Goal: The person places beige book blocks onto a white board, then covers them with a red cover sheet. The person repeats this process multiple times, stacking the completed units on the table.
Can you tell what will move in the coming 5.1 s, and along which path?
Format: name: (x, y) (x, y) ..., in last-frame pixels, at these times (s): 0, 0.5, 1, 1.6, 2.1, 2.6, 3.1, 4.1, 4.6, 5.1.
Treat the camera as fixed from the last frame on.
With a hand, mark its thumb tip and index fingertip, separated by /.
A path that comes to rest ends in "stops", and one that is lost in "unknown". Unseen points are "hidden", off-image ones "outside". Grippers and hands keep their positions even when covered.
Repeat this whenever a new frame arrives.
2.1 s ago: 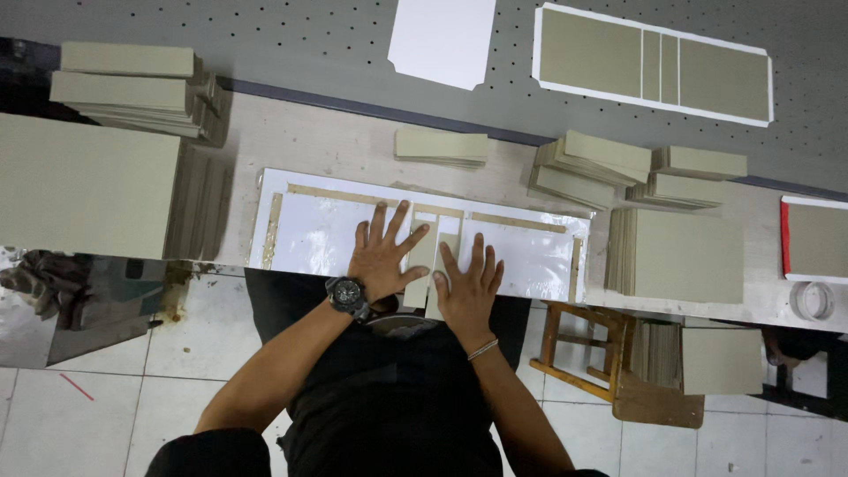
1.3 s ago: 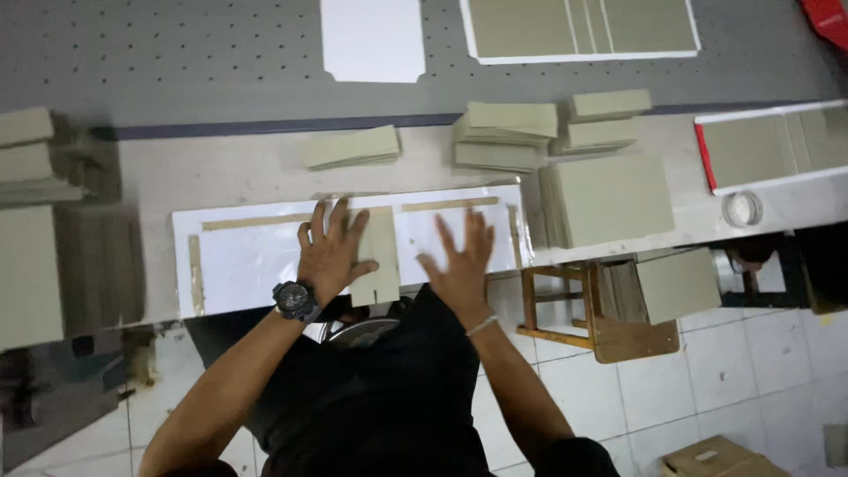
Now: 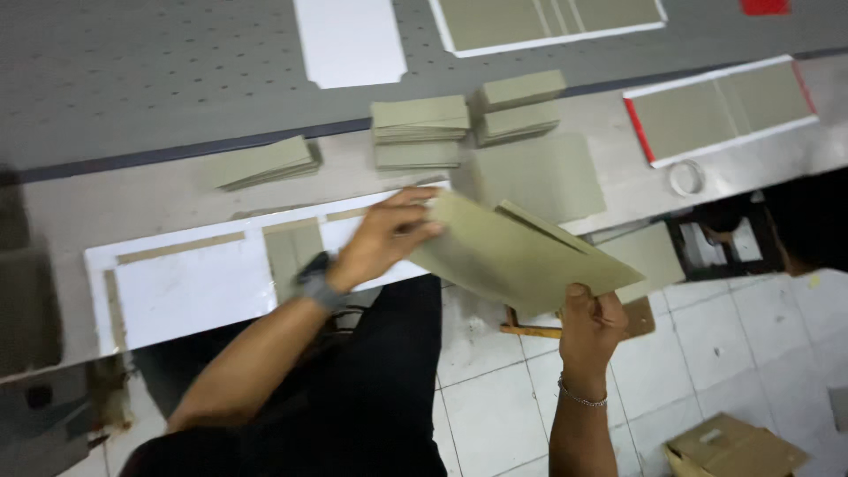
narrow beige spine strip: (282, 262) (282, 262) (282, 262) (282, 262) (272, 276) (272, 279) (273, 276) (283, 280) stops
beige cover board: (519, 258) (156, 310) (190, 307) (194, 302) (190, 297) (188, 299) (192, 297) (186, 295) (176, 304) (176, 304)
beige cover board: (546, 228) (393, 261) (380, 254) (382, 250) (382, 250) (382, 250) (382, 250) (382, 250) (376, 262) (376, 262)
left hand: (440, 233)/(441, 230) (196, 345)/(218, 322) (230, 343)/(242, 322) (235, 337)/(244, 312) (234, 335)/(244, 306) (232, 333)/(243, 308) (232, 334)/(244, 308) (252, 253)/(226, 217) (226, 250)/(191, 219) (220, 249)/(177, 216)
right hand: (572, 291)/(575, 286) (383, 293)/(355, 295) (367, 293)/(346, 284) (302, 304)/(297, 267) (248, 292)/(246, 250) (246, 295)/(247, 252) (245, 293)/(246, 250) (357, 247)/(372, 208) (247, 237)/(248, 183) (68, 184)/(37, 129)

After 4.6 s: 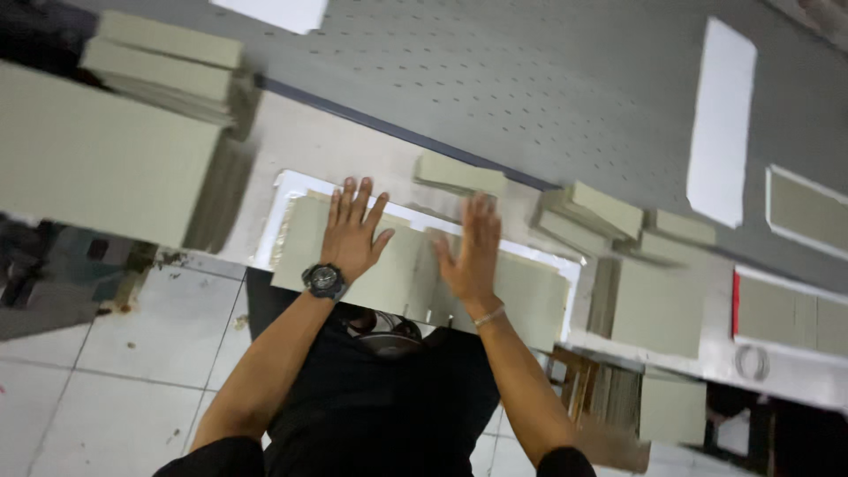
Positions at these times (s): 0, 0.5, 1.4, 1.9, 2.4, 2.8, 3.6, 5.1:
red cover sheet with white back: (272, 12) (272, 12) outside (434, 105) (538, 274) (448, 284) (458, 279) (455, 279)
left hand: (394, 231)/(387, 194) (387, 227)/(372, 183) (383, 223)/(361, 181) (394, 147)/(332, 153) (347, 232)/(321, 210) (301, 233)/(308, 204) (309, 230)/(318, 201) (342, 232)/(311, 202)
right hand: (434, 237)/(467, 198) (306, 110)/(316, 59) outside unknown

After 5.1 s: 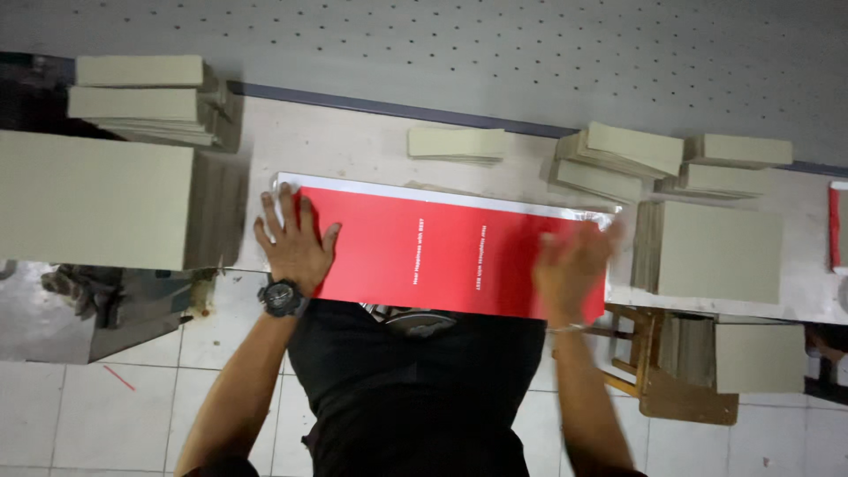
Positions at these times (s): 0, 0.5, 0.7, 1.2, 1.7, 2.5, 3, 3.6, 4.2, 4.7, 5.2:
red cover sheet with white back: (448, 256) (449, 258) (449, 261) (449, 262) (445, 259) (456, 250) (516, 15) stops
narrow beige spine strip: hidden hidden hidden hidden hidden hidden hidden (442, 143) (462, 190) (435, 277) (435, 274)
narrow beige spine strip: hidden hidden hidden hidden hidden hidden hidden hidden (472, 206) (463, 289) (461, 281)
left hand: (339, 224)/(306, 201) (327, 225)/(302, 201) (327, 225)/(302, 203) (327, 227)/(302, 202) (330, 226)/(305, 198) (292, 261)/(294, 243) unknown
right hand: (550, 228)/(582, 209) (393, 242)/(414, 207) (525, 244)/(553, 218) (412, 243)/(435, 210) (404, 248)/(438, 208) (622, 292)/(621, 282) (777, 25)/(825, 19) (468, 157)/(464, 129) (474, 211)/(471, 208) (464, 290)/(464, 305) (471, 303)/(486, 302)

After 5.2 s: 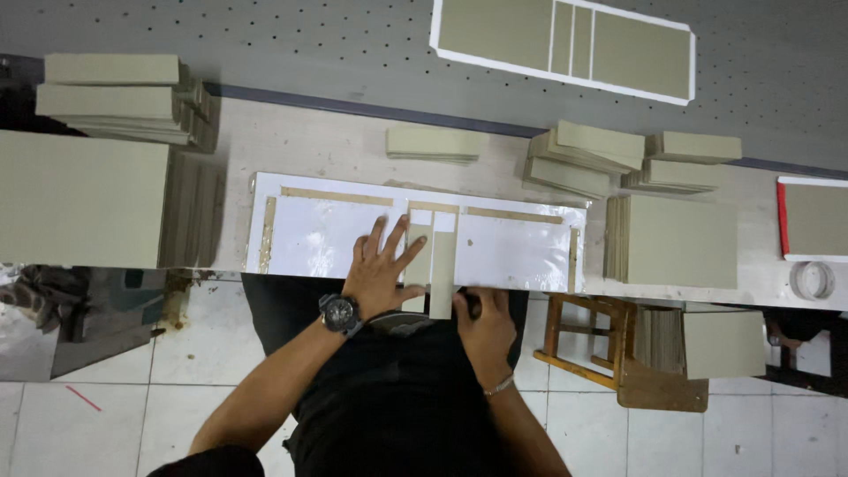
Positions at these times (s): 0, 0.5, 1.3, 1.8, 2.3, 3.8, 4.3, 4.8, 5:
narrow beige spine strip: (417, 268) (418, 255) (420, 232) (418, 250) (418, 250) (418, 250) (418, 250) (413, 236) (415, 235)
narrow beige spine strip: (443, 274) (440, 264) (441, 272) (442, 253) (442, 253) (442, 253) (442, 253) (443, 240) (446, 238)
beige cover board: hidden hidden (696, 243) (706, 251) (841, 354) (513, 258) stops
beige cover board: hidden hidden hidden hidden (681, 245) (308, 246) (334, 249) stops
left hand: (425, 290)/(424, 239) (425, 274)/(423, 222) (502, 265)/(512, 216) (625, 265)/(653, 237) (656, 295)/(676, 249) (332, 292)/(317, 277) (353, 283)/(342, 278) (352, 279)/(346, 281) (355, 285)/(349, 287)
right hand: (453, 293)/(468, 292) (438, 250)/(444, 222) (538, 255)/(567, 229) (686, 289)/(691, 263) (783, 374)/(767, 386) (508, 286)/(514, 295) (452, 294)/(463, 282) (382, 265)/(396, 227) (384, 267)/(398, 229)

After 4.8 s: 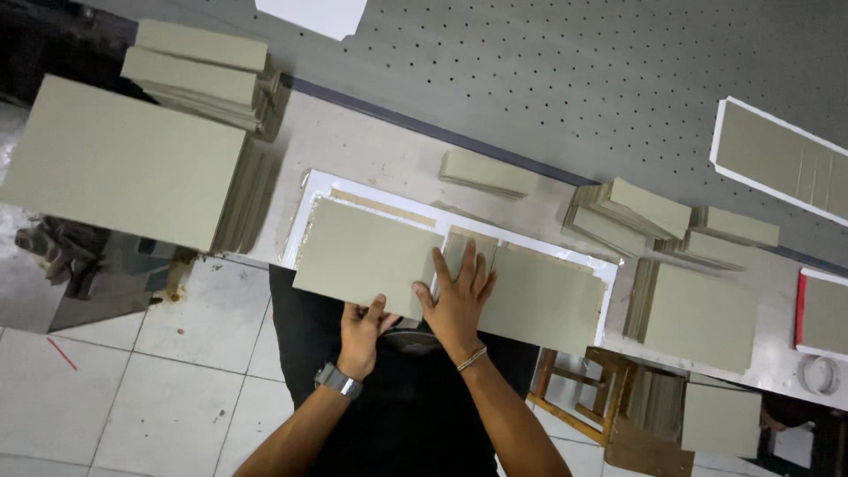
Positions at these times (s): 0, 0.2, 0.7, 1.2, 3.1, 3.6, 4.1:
red cover sheet with white back: (313, 15) (313, 15) (313, 15) (313, 15) outside (461, 157) (538, 286)
left hand: (384, 291)/(376, 292) (384, 297)/(376, 297) (390, 286)/(379, 288) (414, 308)/(408, 301) (429, 247)/(417, 206) (446, 152)/(401, 146) (366, 226)/(339, 212)
right hand: (415, 283)/(437, 249) (416, 285)/(438, 251) (419, 276)/(443, 242) (506, 282)/(525, 258) outside unknown

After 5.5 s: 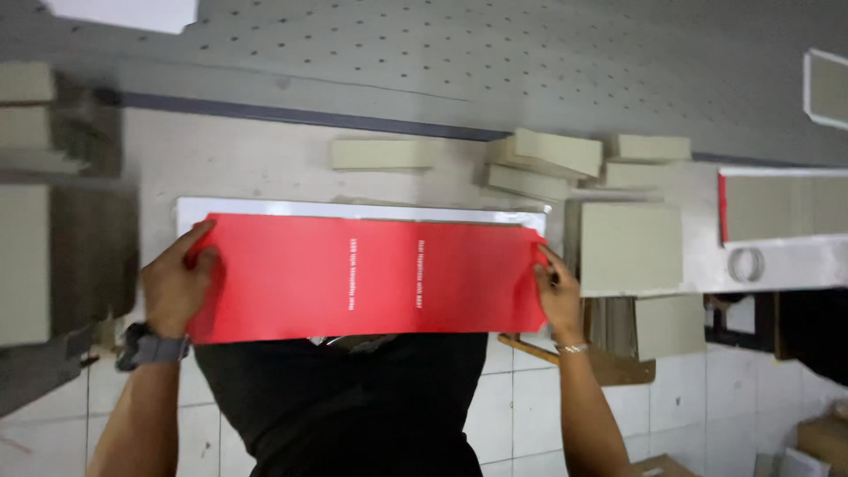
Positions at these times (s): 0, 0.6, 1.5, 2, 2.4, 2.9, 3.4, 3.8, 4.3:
red cover sheet with white back: (386, 276) (383, 274) (379, 271) (382, 270) (377, 274) (378, 272) (380, 273) (386, 274) (289, 90)
left hand: (208, 251)/(208, 223) (205, 252)/(203, 226) (252, 250)/(208, 226) (255, 250)/(206, 226) (252, 252)/(232, 220) (253, 254)/(231, 220) (249, 327)/(253, 289) (184, 311)/(202, 283) outside
right hand: (537, 267)/(540, 247) (531, 258)/(531, 237) (273, 282)/(293, 238) (487, 260)/(515, 231) (351, 266)/(374, 227) (331, 267)/(357, 222) (504, 315)/(502, 287) (560, 292)/(554, 280) (570, 119)/(572, 122)

